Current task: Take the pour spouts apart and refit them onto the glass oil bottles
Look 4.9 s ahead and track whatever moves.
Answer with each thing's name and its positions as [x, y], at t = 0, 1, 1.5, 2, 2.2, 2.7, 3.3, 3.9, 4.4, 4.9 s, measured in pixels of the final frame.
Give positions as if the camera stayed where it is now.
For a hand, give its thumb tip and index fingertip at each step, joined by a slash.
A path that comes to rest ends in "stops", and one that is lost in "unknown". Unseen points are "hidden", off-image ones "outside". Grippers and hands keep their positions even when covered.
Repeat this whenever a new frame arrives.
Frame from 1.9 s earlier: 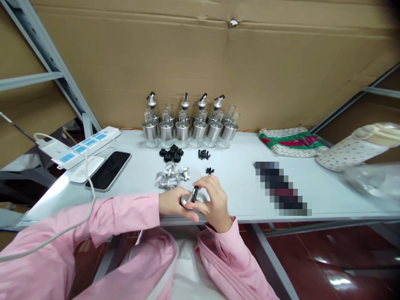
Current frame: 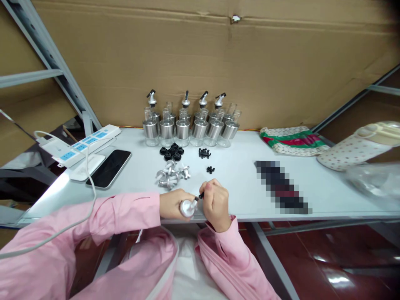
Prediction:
silver pour spout body: [187, 208] [188, 196] [189, 196] [185, 191] [187, 201] [186, 196] [189, 201] [193, 185] stops
black spout lever: [201, 196] [212, 156] [211, 156] [211, 155] [211, 155] [211, 155] hidden hidden hidden hidden
small black spout cap: [196, 199] [196, 190] [196, 190] [195, 181] [195, 183] [198, 188] hidden hidden hidden hidden
black ribbed spout stopper: hidden hidden hidden hidden hidden hidden hidden [185, 179] [185, 182] [184, 187]
left hand: [191, 222]/[187, 213] [202, 207]/[191, 196] [202, 206]/[191, 196] [198, 207]/[186, 208] [197, 214]/[184, 214] [193, 214]/[182, 207] [196, 219]/[186, 212] [191, 183]/[192, 201] [196, 191]/[193, 184] [198, 198]/[189, 184]
right hand: [209, 184]/[200, 198] [219, 157]/[213, 156] [216, 155]/[211, 157] [199, 176]/[190, 176] [197, 191]/[190, 197] [201, 188]/[196, 193] [200, 189]/[206, 205] [204, 185]/[202, 196] [202, 179]/[206, 196] [218, 176]/[215, 174]

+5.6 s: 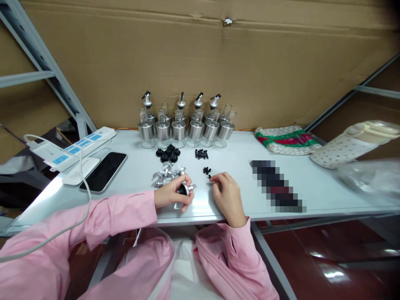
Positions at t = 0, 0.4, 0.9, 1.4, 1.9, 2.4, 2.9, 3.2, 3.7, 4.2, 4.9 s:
silver pour spout body: [189, 188] [189, 188] [189, 188] [189, 188] [190, 188] [189, 188] [194, 184] [192, 180] [193, 188] [194, 185] [197, 189]
black ribbed spout stopper: [182, 189] [182, 189] [182, 189] [183, 189] [183, 189] [183, 191] [187, 184] [185, 180] [188, 186] [188, 184] [191, 188]
left hand: [197, 200]/[186, 187] [196, 200]/[186, 187] [196, 201]/[186, 187] [196, 201]/[186, 187] [196, 200]/[186, 187] [197, 200]/[186, 186] [192, 195]/[187, 184] [188, 188]/[186, 181] [190, 188]/[183, 186] [189, 187]/[187, 181] [189, 195]/[185, 184]
right hand: [217, 183]/[210, 182] [218, 181]/[209, 177] [214, 180]/[209, 172] [214, 180]/[210, 177] [211, 180]/[206, 177] [197, 191]/[192, 185] [202, 187]/[201, 187] [199, 182]/[196, 183] [194, 185]/[190, 195] [196, 186]/[192, 192] [198, 189]/[191, 192]

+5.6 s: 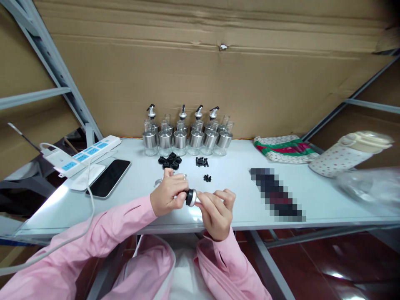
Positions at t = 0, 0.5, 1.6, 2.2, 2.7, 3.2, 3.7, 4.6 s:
silver pour spout body: [195, 198] [194, 198] [218, 185] [184, 163] [181, 174] [179, 173] hidden hidden
black ribbed spout stopper: [189, 197] [187, 197] [160, 156] stops
glass oil bottle with steel sleeve: [212, 128] [212, 128] [212, 128] [212, 128] [212, 128] [212, 128] [209, 128] [224, 88]
silver pour spout with black stopper: [213, 113] [213, 113] [213, 113] [213, 113] [213, 113] [213, 113] [211, 108] [243, 54]
black spout lever: [215, 108] [215, 108] [215, 108] [215, 108] [215, 108] [215, 108] [224, 90] [251, 37]
left hand: [187, 191]/[180, 197] [185, 186]/[176, 198] [158, 155]/[163, 150] [157, 156]/[164, 153] [159, 157]/[165, 151] [158, 157]/[161, 150] [159, 156]/[158, 145] [164, 159]/[159, 145]
right hand: [198, 200]/[194, 194] [198, 202]/[195, 196] [221, 191]/[217, 186] [190, 167]/[189, 166] [188, 172]/[184, 173] [186, 171]/[181, 171] [206, 108]/[203, 104] [254, 45]/[255, 33]

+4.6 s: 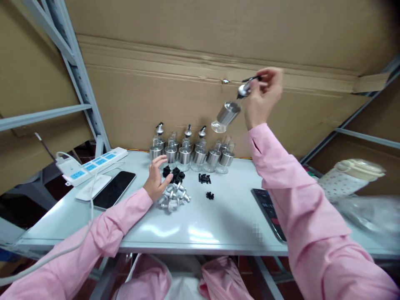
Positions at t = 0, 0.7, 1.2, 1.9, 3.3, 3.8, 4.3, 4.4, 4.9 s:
glass oil bottle with steel sleeve: [227, 114] [195, 222] [195, 216] [194, 219] [224, 158] [214, 158] [212, 157] [214, 152] [214, 152]
silver pour spout with black stopper: [244, 90] [196, 183] [194, 177] [192, 175] [242, 140] [222, 146] [218, 149] [222, 149] [193, 196]
black spout lever: [251, 79] [196, 174] [195, 169] [191, 168] [235, 134] [217, 143] [207, 162] [204, 166] [189, 194]
left hand: [171, 174]/[168, 161] [201, 256]/[207, 232] [200, 250]/[206, 234] [200, 253]/[205, 235] [200, 225]/[203, 213] [200, 226]/[204, 215] [199, 225]/[203, 215] [199, 224]/[203, 214] [195, 215]/[199, 217]
right hand: [253, 85]/[253, 77] [201, 174]/[209, 169] [193, 182]/[189, 180] [197, 175]/[188, 174] [233, 139]/[239, 139] [220, 146]/[220, 146] [217, 150]/[217, 148] [217, 151]/[220, 148] [189, 198]/[194, 201]

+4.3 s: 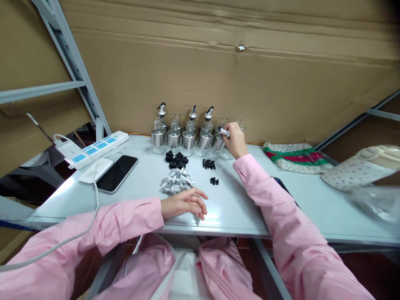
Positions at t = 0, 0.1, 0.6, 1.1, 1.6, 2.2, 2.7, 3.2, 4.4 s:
silver pour spout with black stopper: [225, 133] [229, 132] [196, 181] [190, 192] [190, 196] [190, 198] stops
black spout lever: [212, 146] [209, 151] [192, 180] [190, 189] [195, 193] [194, 194] [211, 177] [219, 168] [216, 165]
left hand: [202, 210]/[207, 200] [202, 209]/[206, 199] [199, 201]/[202, 202] [202, 205]/[197, 212] [201, 208]/[194, 215] [202, 207]/[187, 214] [201, 212]/[190, 212] stops
right hand: [223, 134]/[224, 132] [224, 134]/[227, 131] [192, 183]/[198, 186] [188, 196]/[187, 185] [192, 202]/[189, 184] [192, 201]/[193, 190] [222, 147]/[220, 151] [222, 164]/[222, 165] [220, 168]/[216, 166]

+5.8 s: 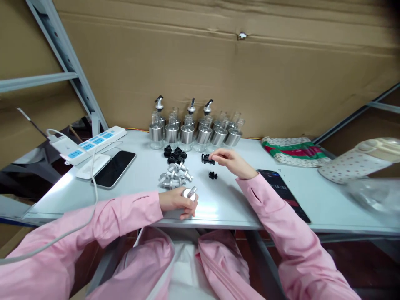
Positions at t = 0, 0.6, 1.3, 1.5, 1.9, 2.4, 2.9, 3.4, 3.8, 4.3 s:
silver pour spout with black stopper: [189, 194] [190, 193] [190, 192] [190, 187] [196, 188] [200, 186] [200, 180] [195, 163] [193, 169] [190, 167]
left hand: [199, 208]/[187, 209] [201, 206]/[188, 207] [202, 207]/[187, 205] [202, 207]/[186, 204] [194, 193]/[189, 196] [190, 184]/[189, 185] [190, 177]/[189, 179] [181, 165]/[183, 166] [185, 172]/[186, 166] [188, 171]/[187, 167]
right hand: [211, 156]/[210, 160] [215, 169]/[217, 170] [207, 170]/[203, 169] [199, 193]/[195, 182] [201, 191]/[205, 193] [204, 190]/[209, 194] [206, 176]/[214, 193] [200, 168]/[197, 165] stops

